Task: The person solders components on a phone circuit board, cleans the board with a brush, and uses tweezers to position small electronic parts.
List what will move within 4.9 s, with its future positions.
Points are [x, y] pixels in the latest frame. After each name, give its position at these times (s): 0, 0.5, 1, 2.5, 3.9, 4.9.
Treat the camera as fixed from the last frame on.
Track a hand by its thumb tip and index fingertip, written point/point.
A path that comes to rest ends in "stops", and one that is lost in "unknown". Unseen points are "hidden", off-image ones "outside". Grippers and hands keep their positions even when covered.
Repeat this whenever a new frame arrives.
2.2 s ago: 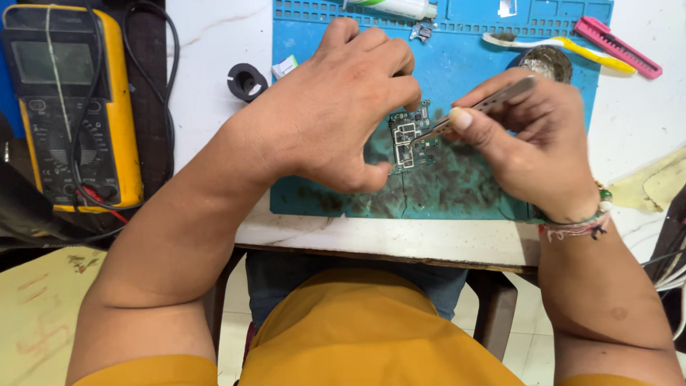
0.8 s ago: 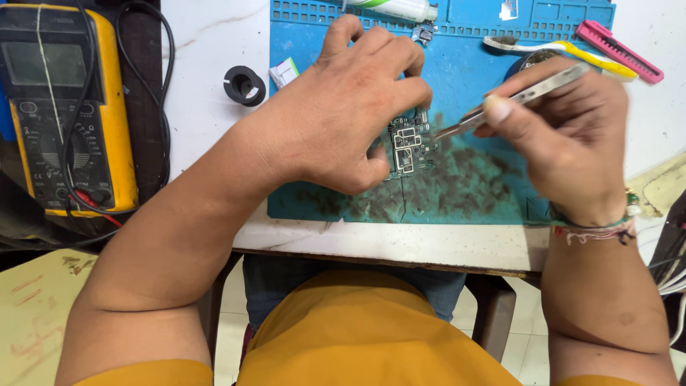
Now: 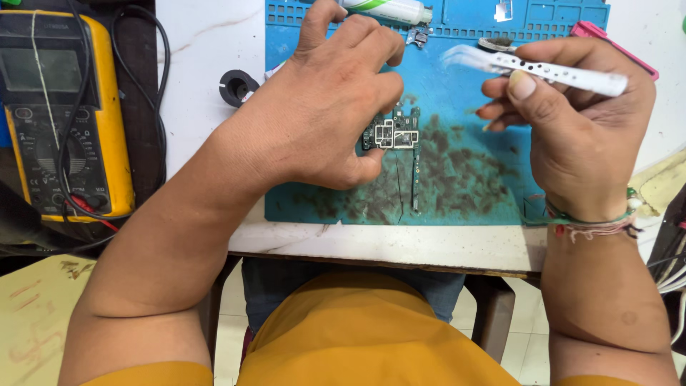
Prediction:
metal tweezers: [536, 70] [485, 127] [473, 132] [474, 129] [483, 47] [477, 129]
left hand: [377, 154]/[379, 99] [374, 152]/[381, 105] [373, 153]/[378, 109] [392, 172]/[391, 104] [389, 170]/[386, 114] [376, 168]/[384, 112]
right hand: [523, 80]/[527, 61] [455, 132]/[470, 125] [442, 135]/[456, 131] [442, 127]/[456, 127] [465, 47]/[479, 39] [446, 118]/[462, 123]

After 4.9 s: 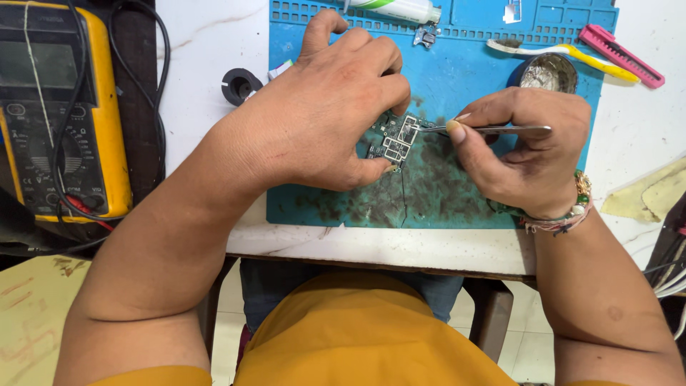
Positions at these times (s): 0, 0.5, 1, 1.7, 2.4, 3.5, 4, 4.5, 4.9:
metal tweezers: [486, 130] [478, 135] [479, 134] [478, 138] [595, 79] [614, 88] [633, 89] [641, 87] [639, 69]
right hand: [454, 119]/[471, 123] [449, 127]/[464, 129] [448, 126]/[463, 129] [452, 129]/[465, 131] [595, 84]/[593, 86] [584, 99]/[603, 91] [622, 97]/[622, 97] [650, 97]/[645, 103] [667, 58]/[643, 81]

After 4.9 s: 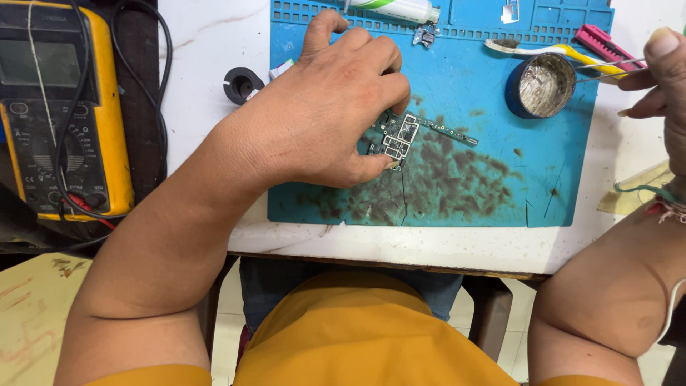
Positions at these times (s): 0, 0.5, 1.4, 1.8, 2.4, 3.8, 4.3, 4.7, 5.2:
metal tweezers: [638, 66] [593, 86] [480, 136] [477, 138] [478, 134] [640, 87] [641, 82] [645, 94] [646, 79]
round dark blue paste tin: [540, 86] [540, 86] [540, 86] [540, 86] [540, 86] [540, 86] [552, 92] [553, 93] [557, 97]

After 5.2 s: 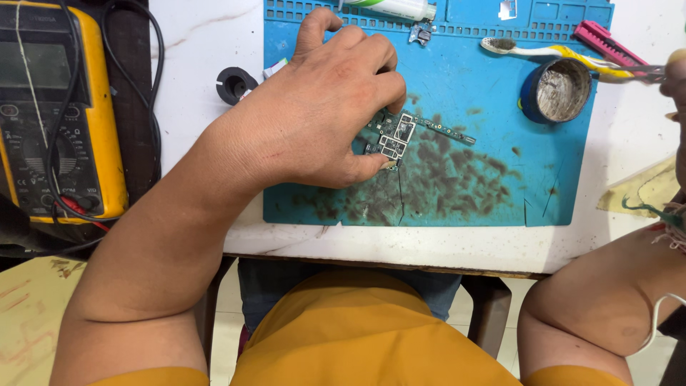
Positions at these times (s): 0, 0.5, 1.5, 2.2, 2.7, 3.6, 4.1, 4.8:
metal tweezers: [645, 73] [642, 80] [485, 130] [478, 145] [468, 152] [464, 152] stops
round dark blue paste tin: [555, 91] [565, 93] [567, 99] stops
left hand: [381, 160]/[388, 106] [381, 161]/[387, 106] [379, 164]/[385, 110] [388, 178]/[363, 109] [396, 182]/[374, 110] [394, 176]/[393, 97] stops
right hand: [667, 79]/[653, 98] [657, 70]/[648, 81] [448, 137]/[450, 114] [432, 135]/[442, 130] [422, 143]/[437, 139] [421, 145]/[435, 139] [417, 148]/[430, 142] [417, 148]/[429, 142]

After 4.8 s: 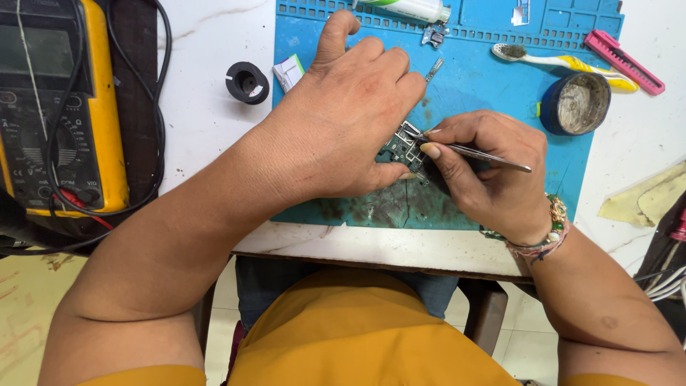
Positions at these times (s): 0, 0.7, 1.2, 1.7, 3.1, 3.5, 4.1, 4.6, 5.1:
green phone circuit board: [405, 145] [413, 143] [427, 120] [426, 121] [421, 116] [418, 124] stops
metal tweezers: [472, 152] [503, 143] [496, 146] [480, 153] [487, 148] stops
left hand: [401, 172]/[401, 94] [371, 147]/[408, 107] [402, 156]/[390, 116] [389, 148]/[385, 121] [395, 129]/[422, 90] [399, 143]/[402, 102] stops
right hand: [425, 146]/[438, 140] [456, 138]/[461, 138] [445, 137]/[454, 133] [434, 145]/[447, 142] [443, 135]/[458, 136] [446, 134]/[460, 137] [440, 140]/[452, 139] stops

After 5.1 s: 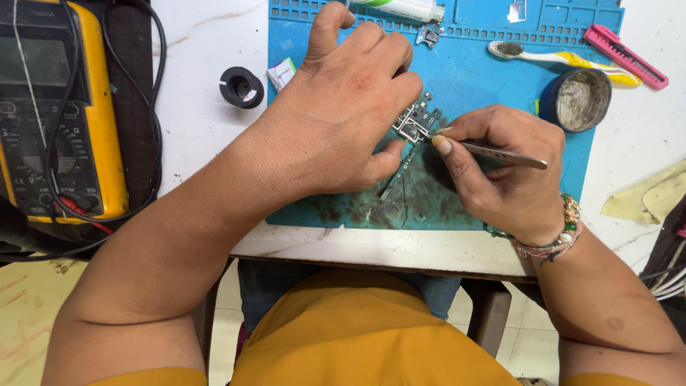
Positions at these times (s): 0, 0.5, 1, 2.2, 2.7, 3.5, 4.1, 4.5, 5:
green phone circuit board: [413, 124] [411, 125] [408, 136] [405, 146] stops
left hand: [397, 146]/[396, 102] [400, 147]/[397, 102] [400, 155]/[387, 106] [392, 169]/[394, 122] stops
right hand: [439, 139]/[451, 139] [446, 133]/[459, 136] [446, 136]/[459, 142] [436, 144]/[451, 145] [436, 144]/[451, 142] [438, 146]/[452, 147] [439, 149]/[452, 150] stops

